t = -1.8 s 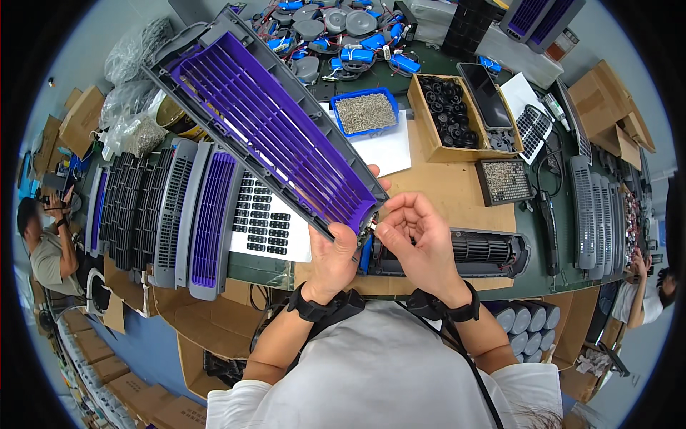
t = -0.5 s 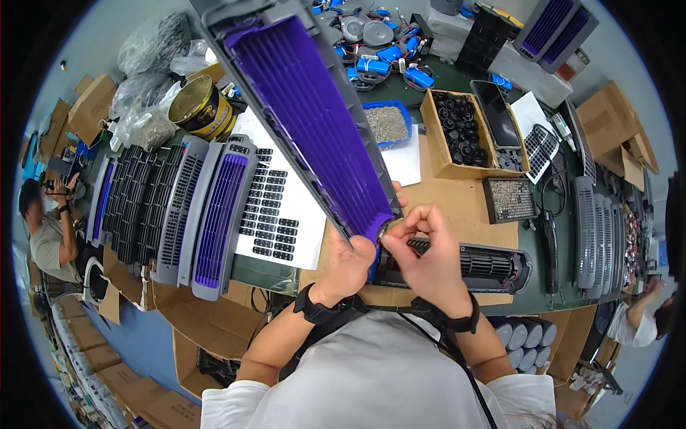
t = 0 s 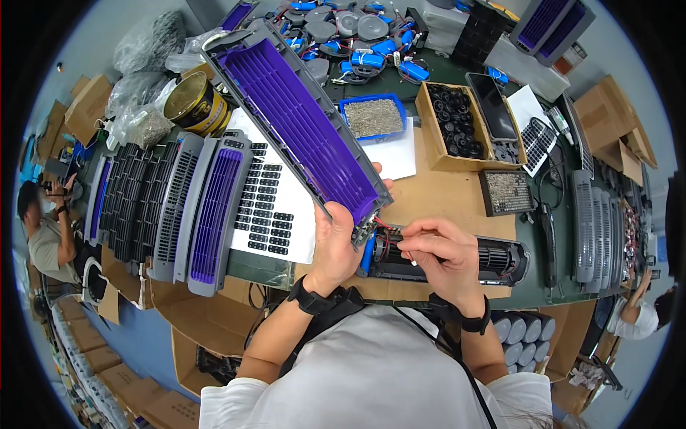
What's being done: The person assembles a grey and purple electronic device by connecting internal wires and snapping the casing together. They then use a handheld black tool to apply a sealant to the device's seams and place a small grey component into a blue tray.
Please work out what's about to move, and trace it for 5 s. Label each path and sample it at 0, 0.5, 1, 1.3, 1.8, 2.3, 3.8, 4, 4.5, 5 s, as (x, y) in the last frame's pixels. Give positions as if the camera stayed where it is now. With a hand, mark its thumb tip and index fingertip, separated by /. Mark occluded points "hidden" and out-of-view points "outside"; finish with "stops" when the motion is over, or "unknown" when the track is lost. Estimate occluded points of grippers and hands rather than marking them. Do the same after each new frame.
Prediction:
grey front casing with purple grille: (298, 129) (299, 129) (297, 132) (297, 131) (299, 132) (297, 132) (299, 131) (301, 126) (301, 130) (448, 133)
left hand: (333, 206)/(350, 160) (327, 204)/(351, 161) (321, 207)/(355, 162) (318, 209)/(359, 165) (320, 215)/(358, 166) (319, 209)/(358, 165) (322, 216)/(356, 164) (331, 213)/(352, 163) (302, 193)/(352, 155) (433, 262)/(399, 130)
right hand: (408, 250)/(402, 245) (392, 245)/(387, 233) (383, 260)/(381, 250) (377, 251)/(374, 243) (378, 252)/(365, 236) (374, 242)/(377, 228) (372, 247)/(383, 237) (370, 243)/(381, 236) (420, 207)/(429, 172) (394, 239)/(411, 134)

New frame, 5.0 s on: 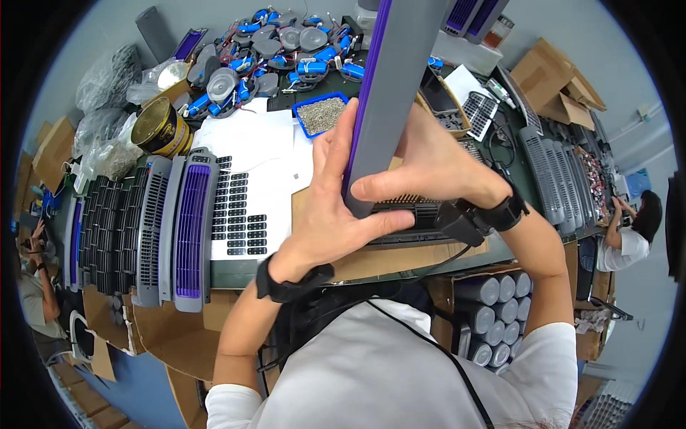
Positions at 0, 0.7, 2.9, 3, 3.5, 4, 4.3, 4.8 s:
grey front casing with purple grille: (388, 97) hidden (288, 95) (310, 94) (389, 124) (362, 89) (362, 76) (391, 84)
grey vented rear casing with fan rotor: (413, 220) (465, 195) (387, 226) (387, 226) (387, 226) (387, 226) (387, 226) (399, 214)
left hand: (403, 214)/(348, 104) (437, 313)/(474, 219) (327, 198)/(298, 140) (311, 212)/(327, 160) (355, 206)/(312, 161) (352, 187)/(334, 135) (340, 208)/(351, 155) (348, 241)/(340, 174)
right hand: (362, 187)/(359, 108) (625, 96)/(587, 55) (292, 102)/(293, 43) (322, 153)/(285, 158) (384, 160)/(331, 137) (393, 116)/(361, 77) (343, 111)/(347, 42) (385, 74)/(398, 53)

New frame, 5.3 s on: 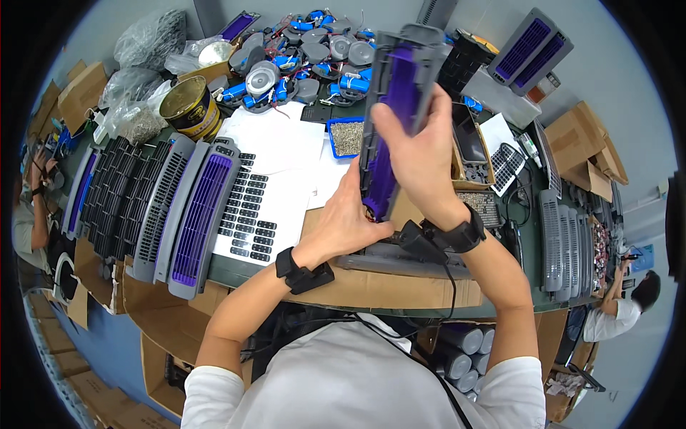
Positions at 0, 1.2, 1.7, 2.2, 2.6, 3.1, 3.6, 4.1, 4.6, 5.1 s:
grey front casing with purple grille: (397, 123) (448, 213) (425, 193) (394, 202) (372, 205) (369, 208) (365, 225) (358, 265) (185, 253) (192, 224)
grey vented rear casing with fan rotor: (407, 257) (426, 264) (374, 247) (342, 237) (351, 226) (344, 229) (353, 247) (359, 228) (185, 220) (186, 193)
white charging cable: (292, 171) (292, 171) (292, 171) (292, 171) (292, 171) (292, 171) (292, 171) (287, 172) (281, 174) (281, 159)
left hand: (391, 225)/(364, 154) (384, 267)/(389, 204) (339, 254)/(333, 181) (323, 247)/(313, 176) (326, 241)/(313, 176) (333, 252)/(322, 169) (328, 213)/(313, 173) (298, 266)/(292, 217) (180, 259)/(150, 205) (203, 222)/(179, 203)
right hand: (383, 117)/(416, 81) (458, 269)/(438, 197) (422, 253)/(412, 162) (391, 268)/(382, 176) (384, 268)/(368, 171) (376, 270)/(365, 171) (367, 277)/(356, 187) (411, 281)/(406, 229) (292, 198)/(292, 187) (292, 158)/(291, 151)

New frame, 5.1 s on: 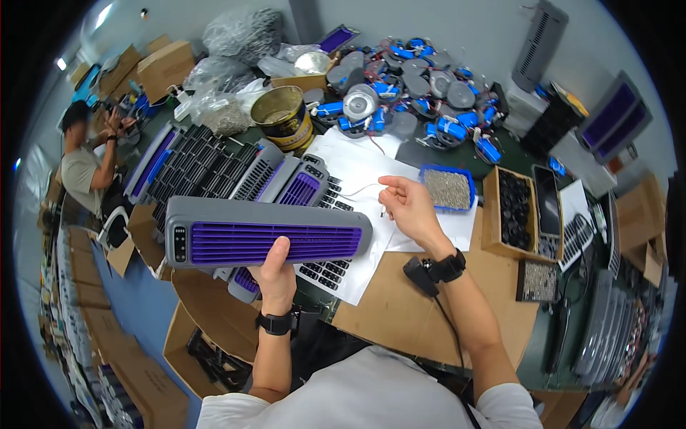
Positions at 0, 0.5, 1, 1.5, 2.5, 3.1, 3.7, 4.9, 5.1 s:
grey front casing with purple grille: (270, 236) (267, 228) (267, 222) (267, 219) (267, 219) (267, 222) (270, 225) (423, 269) (422, 268)
left hand: (282, 238)/(260, 212) (279, 232)/(262, 215) (281, 225)/(266, 208) (289, 216)/(269, 198) (295, 218)/(274, 199) (296, 219)/(275, 201) (294, 228)/(272, 210) (400, 257)/(344, 211) (398, 256)/(342, 211)
right hand: (381, 194)/(380, 185) (363, 199)/(360, 194) (363, 204)/(368, 204) (365, 194)/(358, 208) (370, 192)/(362, 208) (371, 191)/(363, 207) (388, 179)/(382, 185) (499, 286)/(491, 276) (499, 285)/(490, 276)

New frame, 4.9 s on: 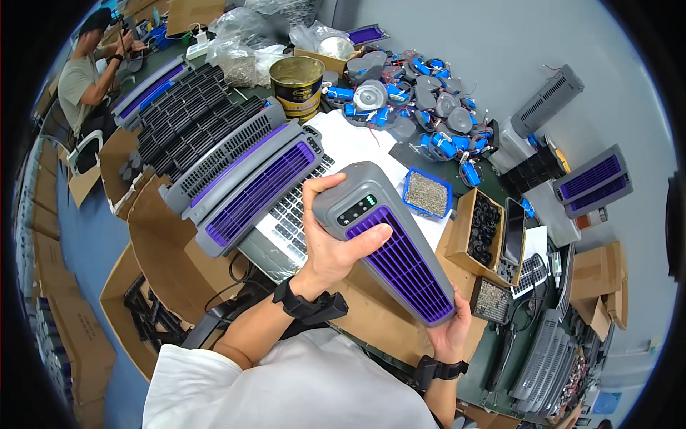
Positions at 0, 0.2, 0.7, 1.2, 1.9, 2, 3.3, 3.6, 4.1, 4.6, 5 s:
grey front casing with purple grille: (394, 255) (394, 255) (394, 253) (394, 253) (371, 278) (365, 285) hidden hidden hidden hidden hidden
grey vented rear casing with fan rotor: hidden hidden hidden hidden (378, 245) (371, 249) (401, 281) stops
left hand: (387, 231)/(343, 177) (386, 229)/(341, 177) (387, 228)/(343, 176) (387, 225)/(343, 175) (347, 262)/(336, 181) (346, 258)/(338, 186) (411, 191)/(408, 184) (413, 186)/(411, 180) (410, 177)/(413, 172) (413, 188)/(413, 184) (394, 190)/(392, 184)
right hand: (457, 293)/(450, 282) (456, 292)/(449, 282) (457, 292)/(449, 282) (457, 292)/(449, 282) (411, 332)/(416, 273) (408, 330)/(415, 273) (420, 196)/(423, 194) (424, 195)/(422, 193) (413, 198)/(411, 195) (380, 231)/(381, 227) (395, 216)/(390, 211)

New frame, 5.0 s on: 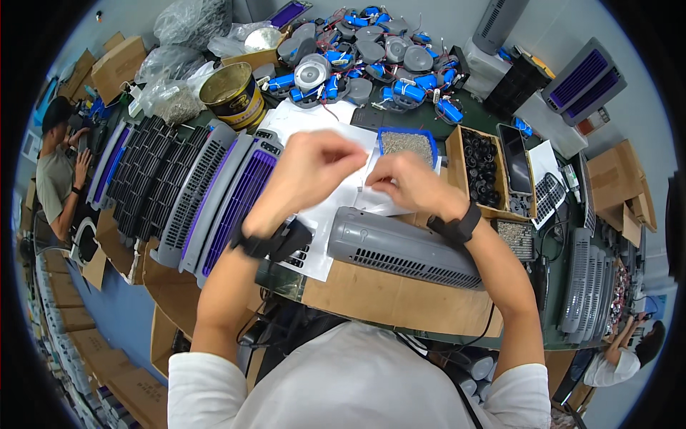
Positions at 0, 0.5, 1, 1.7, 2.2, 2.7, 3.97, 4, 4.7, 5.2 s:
left hand: (363, 165)/(360, 159) (338, 267)/(337, 262) (348, 266)/(344, 266) (344, 257)/(332, 250) (344, 254)/(333, 245) (389, 153)/(386, 146) (399, 192)/(399, 186) (399, 207)/(401, 201) (412, 282)/(411, 281) (418, 264)/(414, 263)
right hand: (379, 187)/(372, 184) (362, 203)/(357, 198) (358, 204)/(360, 200) (369, 204)/(365, 199) (367, 213)/(360, 193) (411, 153)/(411, 149) (434, 231)/(428, 222) (434, 230)/(427, 220) (440, 230)/(426, 213) (447, 231)/(440, 215)

